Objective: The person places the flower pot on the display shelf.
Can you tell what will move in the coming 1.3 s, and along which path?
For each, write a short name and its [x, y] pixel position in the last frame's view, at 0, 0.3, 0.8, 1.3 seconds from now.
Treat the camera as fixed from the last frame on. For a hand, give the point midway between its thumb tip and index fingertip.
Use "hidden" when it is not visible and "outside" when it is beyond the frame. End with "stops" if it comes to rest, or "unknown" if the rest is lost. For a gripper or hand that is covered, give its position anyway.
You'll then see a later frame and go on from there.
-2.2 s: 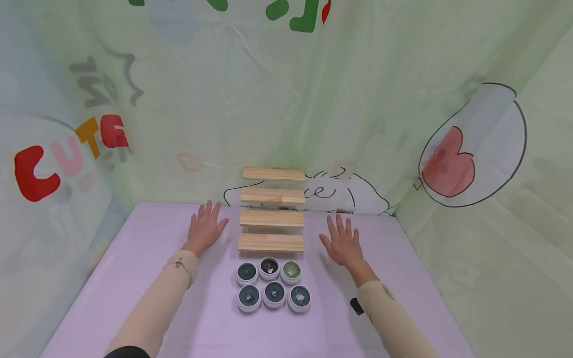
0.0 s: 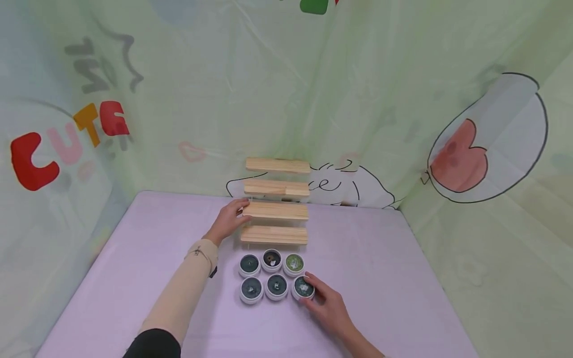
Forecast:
small white pot with dark green plant: [304, 288] [308, 270] [302, 221] [294, 190]
right hand: [314, 287] [318, 269] [312, 220] [305, 188]

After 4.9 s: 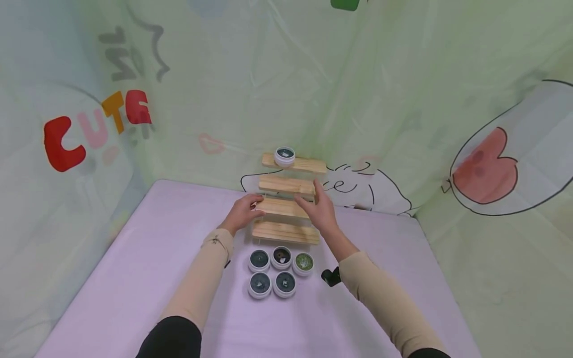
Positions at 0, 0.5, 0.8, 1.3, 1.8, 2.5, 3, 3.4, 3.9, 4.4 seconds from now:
small white pot with light green plant: [304, 264] [304, 264] [304, 264] [304, 264] [304, 262] [309, 262] [327, 248] [334, 212] [322, 177] [315, 164]
right hand: [319, 187] [329, 226] [329, 248] [322, 258] [319, 258] [323, 256] [340, 242] [347, 207] [337, 171] [331, 159]

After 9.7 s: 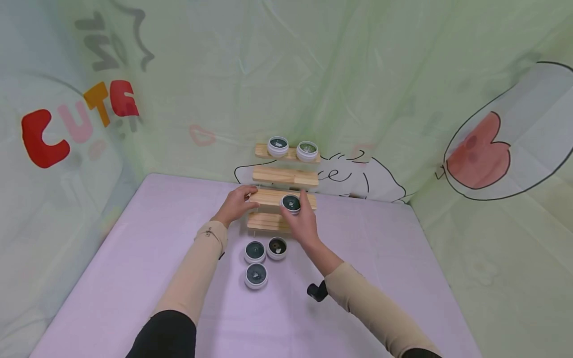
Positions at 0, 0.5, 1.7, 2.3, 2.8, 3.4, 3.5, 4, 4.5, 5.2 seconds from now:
small white pot with dark green plant: [291, 205] [285, 186] [276, 171] stops
right hand: [305, 197] [299, 179] [292, 165] [288, 164] [290, 165] [294, 187] [295, 193] [304, 224] [299, 247] [293, 242]

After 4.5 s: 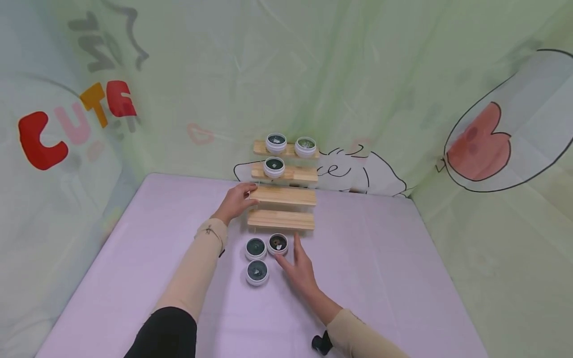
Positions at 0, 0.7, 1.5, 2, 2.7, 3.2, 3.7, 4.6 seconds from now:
small white pot with brownish plant: [278, 245] [279, 244] [280, 247] [284, 236] [306, 184] [306, 172] stops
right hand: [299, 243] [293, 239] [293, 240] [297, 229] [319, 177] [321, 166] [322, 163] [323, 168]

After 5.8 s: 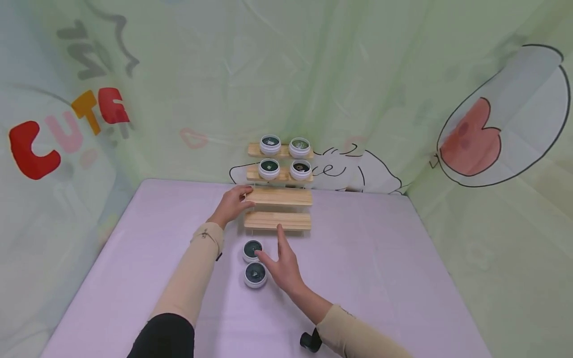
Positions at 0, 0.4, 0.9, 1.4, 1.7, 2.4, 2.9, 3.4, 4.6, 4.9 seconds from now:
small white pot with dark green plant: [255, 274] [255, 274] [255, 274] [256, 274] [256, 274] [263, 272] [270, 250] [276, 215] [269, 194] [268, 192]
right hand: [282, 236] [275, 254] [271, 267] [270, 266] [270, 266] [277, 263] [284, 242] [289, 209] [283, 189] [282, 186]

